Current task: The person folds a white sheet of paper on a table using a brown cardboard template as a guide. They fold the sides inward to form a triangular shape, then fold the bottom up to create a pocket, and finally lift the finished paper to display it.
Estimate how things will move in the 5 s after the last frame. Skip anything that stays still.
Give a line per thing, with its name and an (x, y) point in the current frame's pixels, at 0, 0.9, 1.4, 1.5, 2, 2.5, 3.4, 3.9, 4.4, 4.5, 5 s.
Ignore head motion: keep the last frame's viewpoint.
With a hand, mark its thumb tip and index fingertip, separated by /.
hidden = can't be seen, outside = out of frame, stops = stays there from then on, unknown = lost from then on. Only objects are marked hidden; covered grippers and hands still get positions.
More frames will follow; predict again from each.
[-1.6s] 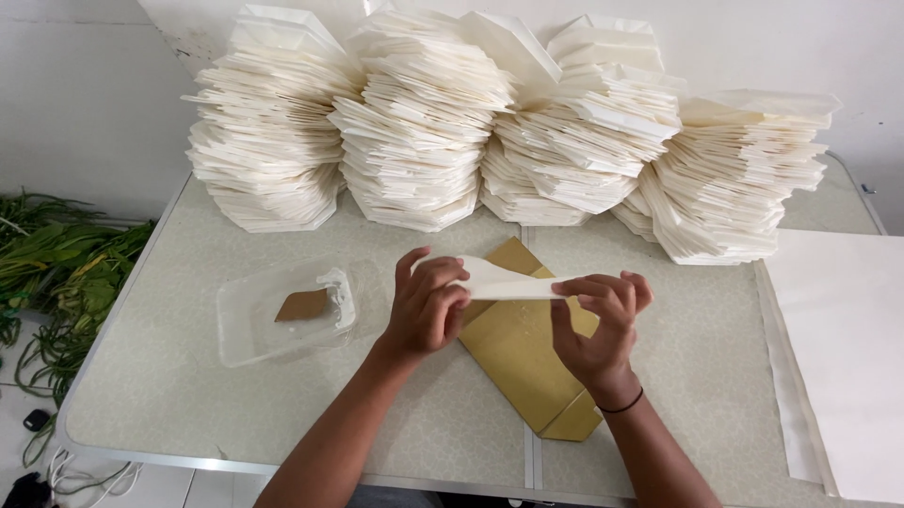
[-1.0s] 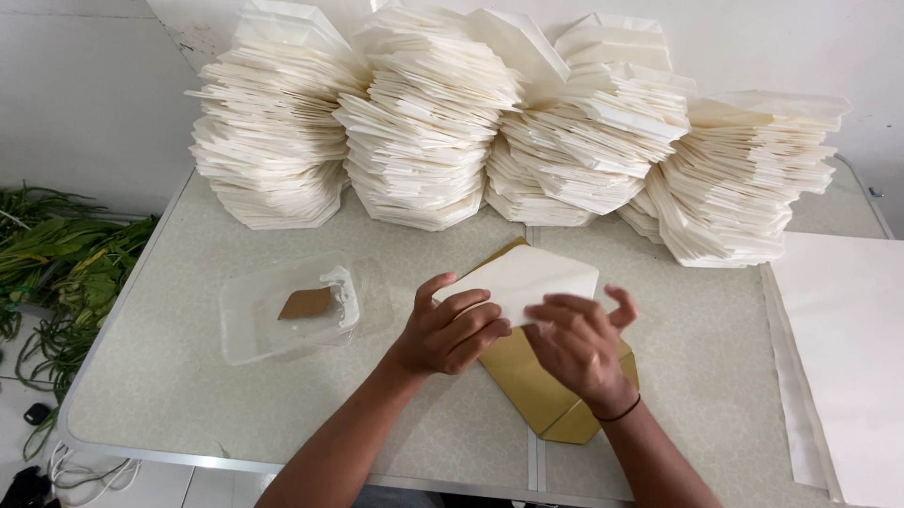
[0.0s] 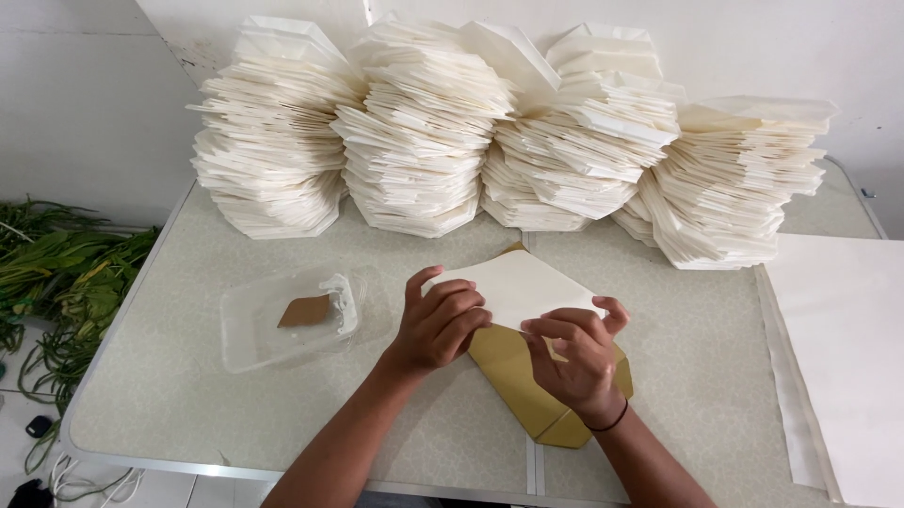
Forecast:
white folded paper bag: (520, 289) (524, 272) (521, 271) (524, 274) (576, 247) (513, 215) (528, 278) (544, 286) (518, 280) (509, 274) (509, 262)
left hand: (494, 316)/(489, 317) (478, 284)/(478, 284) (478, 291)/(475, 278) (471, 285)/(470, 278) (469, 275)/(462, 253) (491, 287)/(493, 286) (490, 298)/(489, 294) (505, 314)/(509, 312) (490, 302)/(490, 303) (471, 286)/(471, 293) (438, 269)/(442, 270)
right hand: (528, 328)/(546, 352) (572, 296)/(604, 310) (575, 293)/(612, 307) (599, 293)/(633, 310) (671, 267)/(706, 267) (581, 272)/(622, 259) (543, 289)/(559, 296) (509, 313)/(527, 325) (530, 295)/(544, 307) (545, 284)/(562, 293) (585, 269)/(609, 276)

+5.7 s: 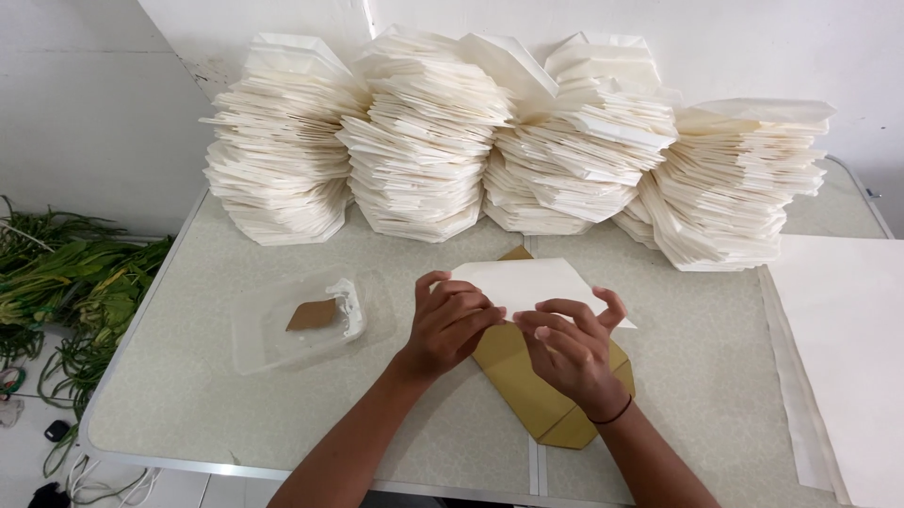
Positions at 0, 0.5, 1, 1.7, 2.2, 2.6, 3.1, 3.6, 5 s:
white folded paper bag: (525, 288) (527, 287) (529, 293) (512, 294) (515, 302) (515, 299) (511, 296) (520, 294) (515, 273)
left hand: (503, 311)/(506, 313) (494, 306)/(499, 307) (490, 304)/(490, 303) (456, 290)/(459, 288) (476, 312)/(472, 317) (478, 308)/(473, 314) (459, 295)/(464, 302) (478, 311)/(478, 316) (440, 267)/(445, 269)
right hand: (520, 320)/(535, 335) (515, 320)/(535, 332) (531, 322)/(538, 334) (531, 321)/(558, 334) (529, 332)/(531, 340) (533, 333)/(529, 343) (534, 314)/(544, 331) (524, 321)/(529, 335) (578, 281)/(604, 278)

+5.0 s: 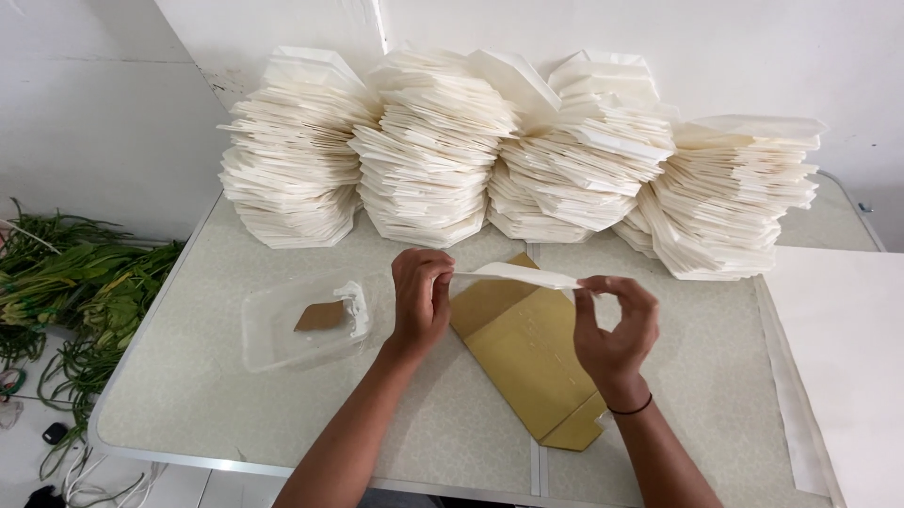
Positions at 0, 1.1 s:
white folded paper bag: (520, 275) (592, 183)
right hand: (580, 284)/(606, 281) (668, 231)/(728, 223)

